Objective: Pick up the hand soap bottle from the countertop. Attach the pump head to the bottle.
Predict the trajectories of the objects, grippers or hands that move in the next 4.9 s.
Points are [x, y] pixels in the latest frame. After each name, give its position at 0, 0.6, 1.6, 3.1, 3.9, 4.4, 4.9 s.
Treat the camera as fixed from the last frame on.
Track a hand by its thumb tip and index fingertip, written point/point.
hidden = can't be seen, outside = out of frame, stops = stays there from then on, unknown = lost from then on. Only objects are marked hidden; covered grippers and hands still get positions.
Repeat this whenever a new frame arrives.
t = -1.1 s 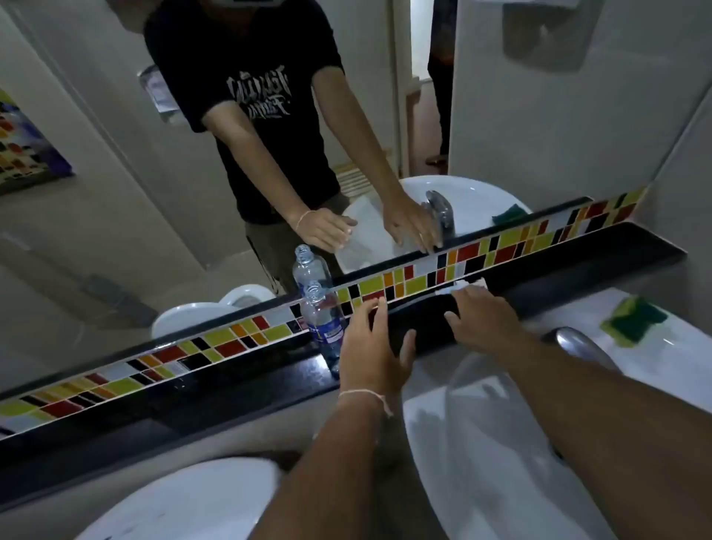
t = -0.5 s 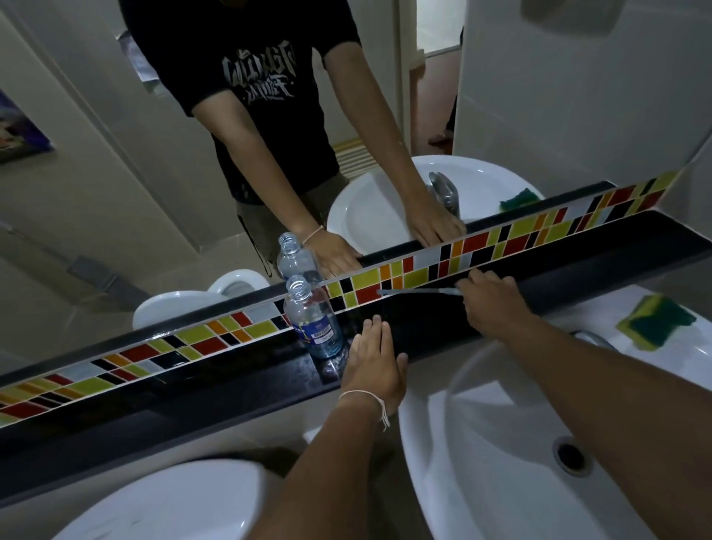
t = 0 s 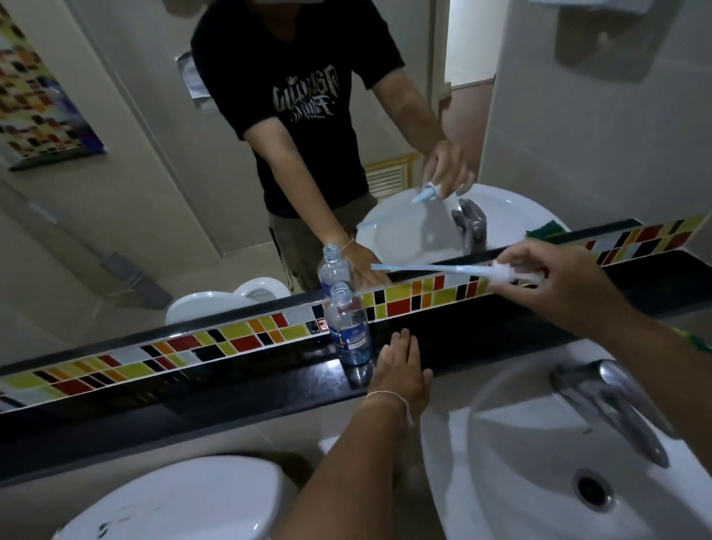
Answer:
white pump head with tube: [494, 273] [434, 227] [324, 281] [327, 280] stops
left hand: [426, 366]/[411, 331] [427, 366]/[410, 331] [415, 377]/[404, 351] [359, 348]/[338, 323] [358, 347]/[337, 321] [362, 350]/[341, 324] [361, 351]/[342, 325]
right hand: [496, 294]/[500, 268] [433, 243]/[421, 219] [328, 277]/[302, 266] [300, 305]/[338, 276] [315, 310]/[329, 282] [313, 304]/[345, 290] [309, 302]/[338, 285]

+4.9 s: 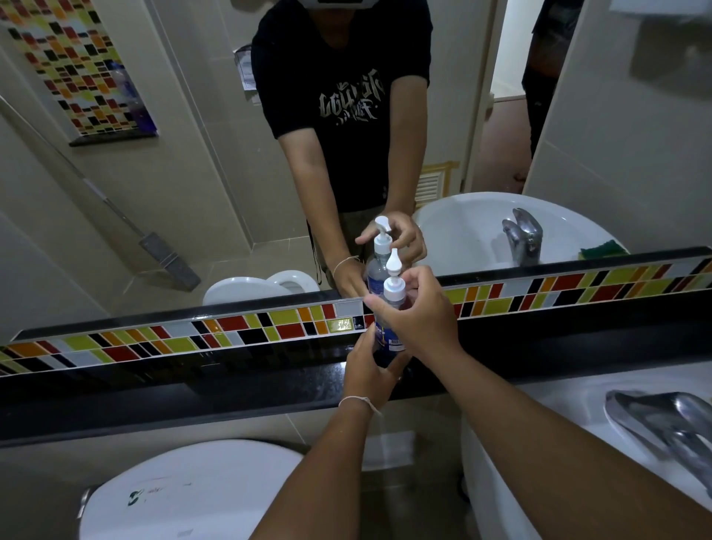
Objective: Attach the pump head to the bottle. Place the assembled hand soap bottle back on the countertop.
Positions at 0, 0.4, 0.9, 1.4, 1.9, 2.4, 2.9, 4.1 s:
clear soap bottle with blue label: [388, 333] [387, 333] [394, 330] [391, 335] [392, 334] [393, 334] [395, 336] [501, 320]
white pump head with tube: [394, 278] [398, 278] [397, 277] [395, 282] [395, 280] [396, 282] [396, 283] [495, 274]
left hand: [410, 353]/[390, 323] [406, 356]/[390, 327] [407, 355]/[393, 329] [400, 360]/[391, 329] [401, 360]/[390, 332] [402, 362]/[392, 332] [403, 367]/[390, 333] [489, 352]/[478, 324]
right hand: [370, 294]/[400, 281] [377, 292]/[405, 288] [394, 295]/[387, 274] [378, 298]/[387, 278] [382, 289]/[389, 284] [386, 295]/[395, 281] [386, 304]/[396, 281] [499, 348]/[495, 321]

